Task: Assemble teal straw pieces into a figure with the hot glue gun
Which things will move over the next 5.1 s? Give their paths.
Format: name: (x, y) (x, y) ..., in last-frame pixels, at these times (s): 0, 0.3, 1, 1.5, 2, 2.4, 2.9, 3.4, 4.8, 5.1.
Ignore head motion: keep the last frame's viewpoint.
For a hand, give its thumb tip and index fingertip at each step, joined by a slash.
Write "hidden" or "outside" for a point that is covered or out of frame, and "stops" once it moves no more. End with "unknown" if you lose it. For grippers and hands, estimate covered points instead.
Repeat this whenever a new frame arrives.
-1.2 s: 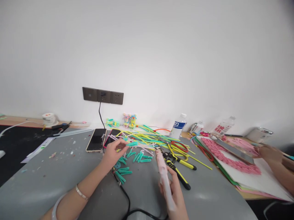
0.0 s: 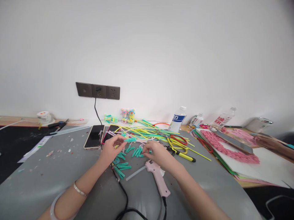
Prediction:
teal straw figure: (130, 141) (130, 141) (131, 141) (132, 142) (134, 146) (133, 145) (132, 146) (132, 146) (135, 148) (135, 148)
folded teal straw piece: (148, 152) (150, 150) (155, 146) (148, 147) (144, 141) (134, 143) (133, 145) (133, 146) (137, 147) (137, 147)
left hand: (125, 142)/(125, 142) (126, 142)/(126, 142) (126, 143)/(127, 142) (127, 144)/(127, 144) (129, 147)/(129, 146) (129, 147)/(130, 146) (131, 148)/(131, 148) (131, 148)/(130, 147) (129, 149)/(131, 148) (128, 150)/(131, 148)
right hand: (147, 153)/(144, 156) (147, 155)/(143, 157) (152, 143)/(152, 139) (149, 141)/(151, 144) (144, 142)/(144, 142) (138, 142)/(138, 143) (137, 143)/(136, 145) (138, 144)/(136, 146) (134, 148)/(137, 138) (134, 148)/(137, 138)

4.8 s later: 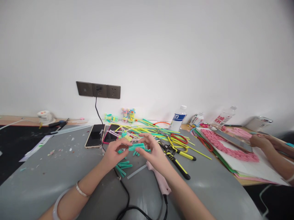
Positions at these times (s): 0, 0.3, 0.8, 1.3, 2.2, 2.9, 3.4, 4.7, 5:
teal straw figure: (136, 147) (136, 147) (136, 148) (137, 147) (134, 149) (134, 150) (135, 151) (132, 142) (132, 142)
left hand: (130, 148)/(132, 147) (130, 149)/(132, 147) (129, 150)/(132, 148) (133, 153)/(132, 146) (133, 154)/(133, 148) (133, 152)/(133, 149) (133, 152)/(134, 150) (131, 145)/(130, 144) (131, 145)/(130, 141)
right hand: (135, 147)/(138, 137) (136, 147)/(138, 137) (136, 147)/(138, 138) (137, 147)/(138, 136) (135, 152)/(133, 148) (140, 152)/(138, 152) (141, 152)/(138, 153) (176, 168)/(177, 155) (178, 167)/(180, 154)

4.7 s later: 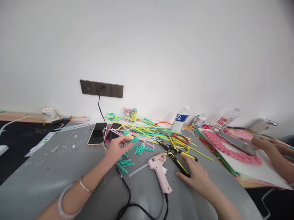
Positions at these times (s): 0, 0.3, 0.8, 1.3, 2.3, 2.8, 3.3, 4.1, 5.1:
yellow and black pliers: (175, 155) (175, 154) (180, 158) (195, 164) (161, 155) (160, 156) (164, 155) (160, 156) (193, 157)
right hand: (177, 167)/(179, 155) (179, 166)/(182, 154) (188, 172)/(186, 161) (199, 176)/(200, 169) (163, 166)/(162, 154) (164, 166)/(163, 158) (167, 167)/(165, 152) (165, 168)/(163, 158) (194, 170)/(194, 159)

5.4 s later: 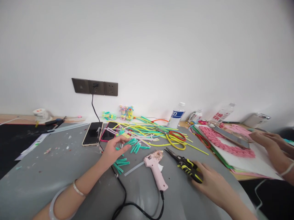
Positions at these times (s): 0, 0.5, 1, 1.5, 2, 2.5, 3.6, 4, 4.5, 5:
yellow and black pliers: (186, 166) (179, 155) stops
teal straw figure: (131, 142) (131, 141) (131, 143) (129, 147) (131, 143) (125, 138) (126, 138) (126, 139) (127, 140) (127, 142)
right hand: (195, 177)/(190, 164) (181, 162)/(180, 150) (182, 157)/(183, 151) (185, 159)/(183, 154) (184, 160)/(183, 153) (184, 160)/(183, 154) (184, 160)/(183, 154) (184, 160)/(183, 154) (184, 160)/(183, 154) (192, 161)/(191, 156)

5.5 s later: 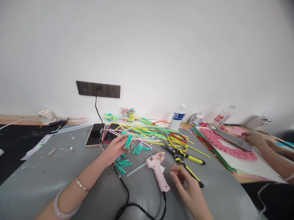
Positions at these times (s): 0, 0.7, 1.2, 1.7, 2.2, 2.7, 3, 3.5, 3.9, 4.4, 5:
pink hot glue gun: (157, 170) (159, 168) (178, 161) (180, 160) (179, 160) (178, 160) (178, 160) (168, 158) (153, 155) (150, 155) (156, 154)
teal straw figure: (129, 142) (127, 146) (132, 145) (132, 146) (133, 146) (134, 152) (136, 151) (141, 162) (135, 166) stops
left hand: (130, 139)/(130, 138) (131, 139)/(129, 143) (134, 145)/(134, 145) (133, 143)/(133, 144) (133, 143)/(134, 145) (136, 147)/(133, 150) (137, 151)/(136, 150) (141, 165)/(141, 159) (139, 152)/(141, 153) (138, 150)/(137, 154) (126, 141)/(127, 143)
right hand: (171, 172)/(171, 174) (159, 178)/(167, 180) (176, 172)/(172, 163) (179, 168)/(175, 171) (178, 167)/(173, 173) (177, 167)/(172, 174) (177, 168)/(172, 174) (168, 164)/(163, 170) (153, 161)/(147, 160) (150, 162)/(144, 163) (155, 160)/(150, 159)

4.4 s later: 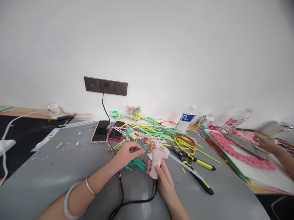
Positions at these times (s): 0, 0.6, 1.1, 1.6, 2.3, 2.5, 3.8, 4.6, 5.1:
pink hot glue gun: (158, 156) (164, 155) (163, 155) (166, 155) (172, 159) (171, 159) (162, 153) stops
teal straw figure: (140, 164) (140, 164) (140, 164) (140, 164) (140, 165) (141, 165) (149, 164) (147, 163) (147, 163)
left hand: (144, 150)/(143, 154) (132, 140)/(133, 142) (77, 134)/(75, 139) (86, 146)/(85, 141) (133, 167)/(138, 159) (135, 166)/(139, 163) (148, 165)/(145, 162) (147, 165)/(148, 161) (146, 167)/(150, 162)
right hand: (157, 163)/(150, 163) (162, 161)/(157, 160) (162, 161)/(156, 162) (164, 160)/(158, 159) (172, 164)/(164, 164) (171, 164)/(163, 164) (155, 160)/(154, 155) stops

